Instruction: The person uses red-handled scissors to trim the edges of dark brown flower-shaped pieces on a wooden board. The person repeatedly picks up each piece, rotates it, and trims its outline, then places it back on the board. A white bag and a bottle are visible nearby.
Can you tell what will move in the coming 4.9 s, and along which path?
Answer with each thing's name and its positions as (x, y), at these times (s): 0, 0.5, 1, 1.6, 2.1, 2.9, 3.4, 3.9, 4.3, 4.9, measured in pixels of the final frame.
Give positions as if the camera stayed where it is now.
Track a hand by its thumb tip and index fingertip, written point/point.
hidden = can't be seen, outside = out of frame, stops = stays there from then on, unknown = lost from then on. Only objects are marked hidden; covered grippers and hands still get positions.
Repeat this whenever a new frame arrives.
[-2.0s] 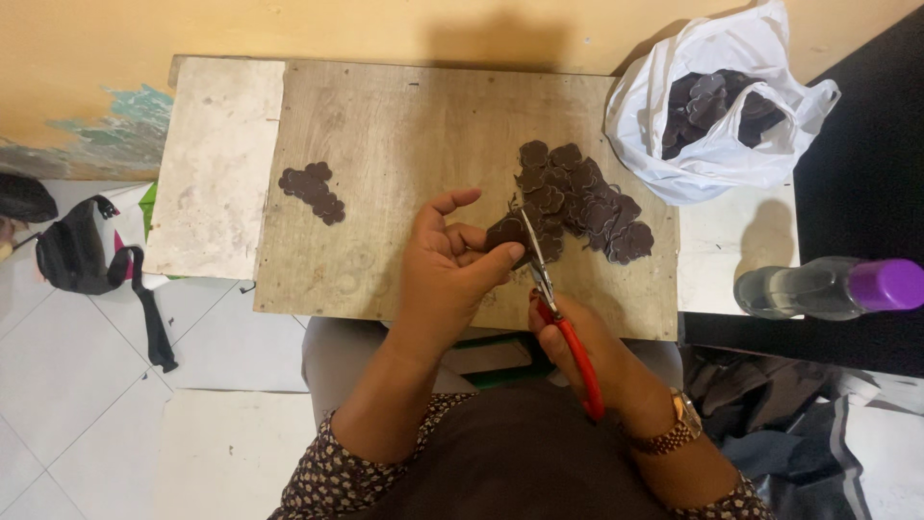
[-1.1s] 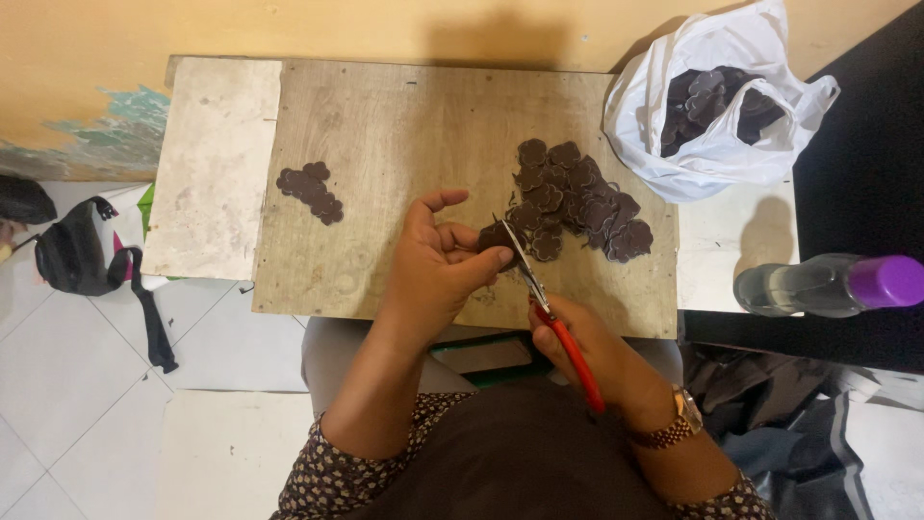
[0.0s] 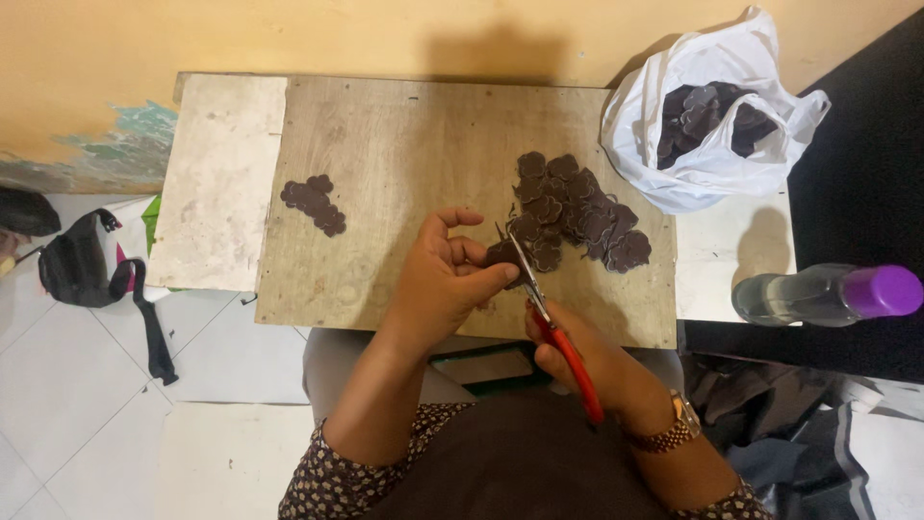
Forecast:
red-handled scissors: (546, 318) (551, 315) (555, 314) (555, 319) (558, 319) (560, 321) (561, 320) (563, 319) (561, 318) (571, 298)
dark brown flower-shaped piece: (505, 261) (516, 264) (517, 266) (515, 271) (527, 272) (528, 277) (533, 280) (541, 286) (537, 286) (512, 271)
left hand: (507, 269)/(479, 220) (515, 273)/(498, 233) (520, 272)/(502, 236) (515, 275)/(499, 235) (525, 274)/(514, 245) (529, 278)/(522, 265) (534, 282)/(527, 271) (538, 284)/(537, 277) (533, 283)/(535, 275) (509, 270)/(513, 260)
right hand: (539, 356)/(539, 343) (548, 358)/(527, 341) (559, 360)/(540, 345) (557, 366)/(541, 344) (561, 363)/(532, 334) (570, 367)/(538, 345) (568, 365)/(536, 346) (569, 366)/(535, 338) (560, 359)/(536, 331) (560, 324)/(552, 332)

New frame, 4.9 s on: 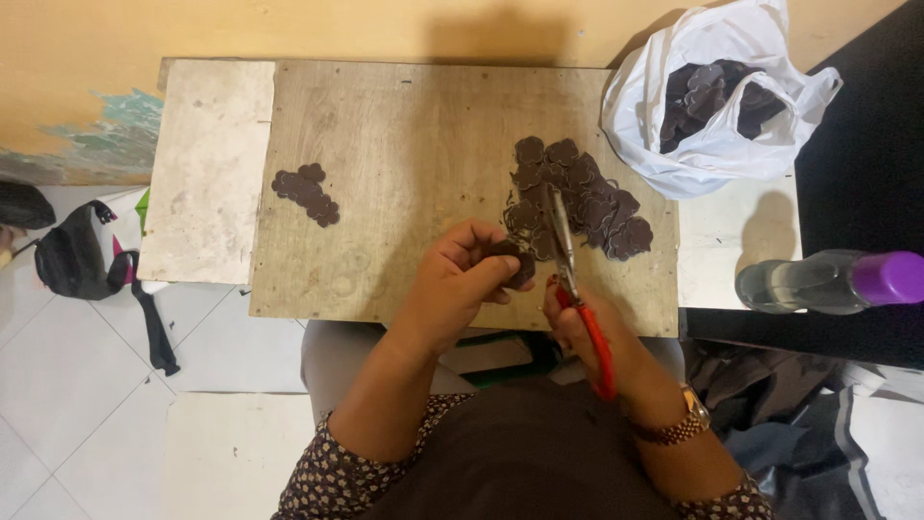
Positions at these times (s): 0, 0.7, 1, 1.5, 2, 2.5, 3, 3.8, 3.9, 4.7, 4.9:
red-handled scissors: (570, 287) (552, 302) (553, 299) (557, 286) (563, 253) (562, 272) (563, 274) (566, 281) stops
dark brown flower-shaped piece: (510, 261) (516, 253) (519, 251) (496, 229) (523, 196) (524, 218) (527, 222) (521, 228) (522, 228) (523, 229) (515, 224)
left hand: (507, 260)/(510, 249) (520, 254)/(524, 258) (524, 252)/(524, 258) (502, 236)/(505, 228) (528, 202)/(530, 198) (534, 220)/(536, 219) (537, 226)/(536, 225) (529, 231)/(533, 223) (528, 230)/(532, 223) (534, 233)/(533, 226) (529, 233)/(524, 210)
right hand: (559, 314)/(551, 322) (543, 338)/(527, 325) (542, 332)/(529, 322) (542, 317)/(536, 313) (547, 278)/(540, 276) (543, 293)/(537, 286) (555, 298)/(540, 300) (555, 306)/(558, 316) stops

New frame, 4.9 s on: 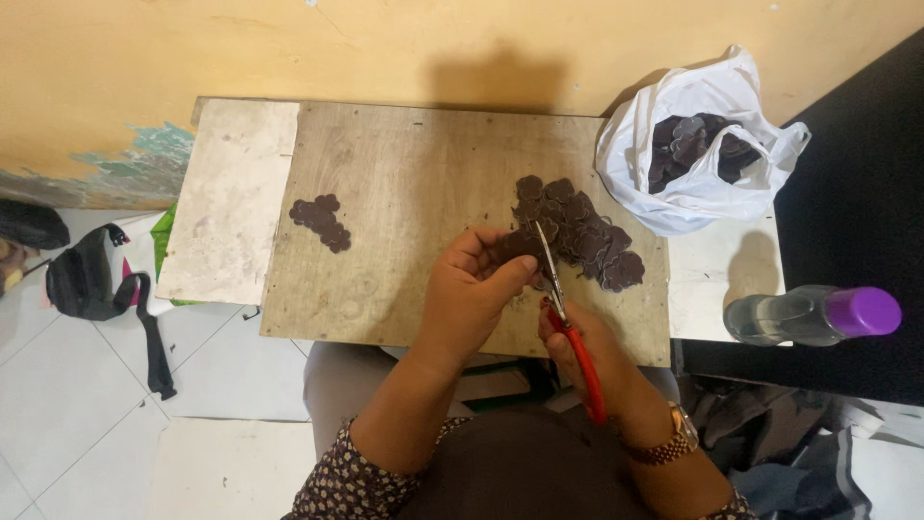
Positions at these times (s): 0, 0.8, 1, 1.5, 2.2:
left hand: (529, 262)/(524, 240) (522, 263)/(501, 224) stops

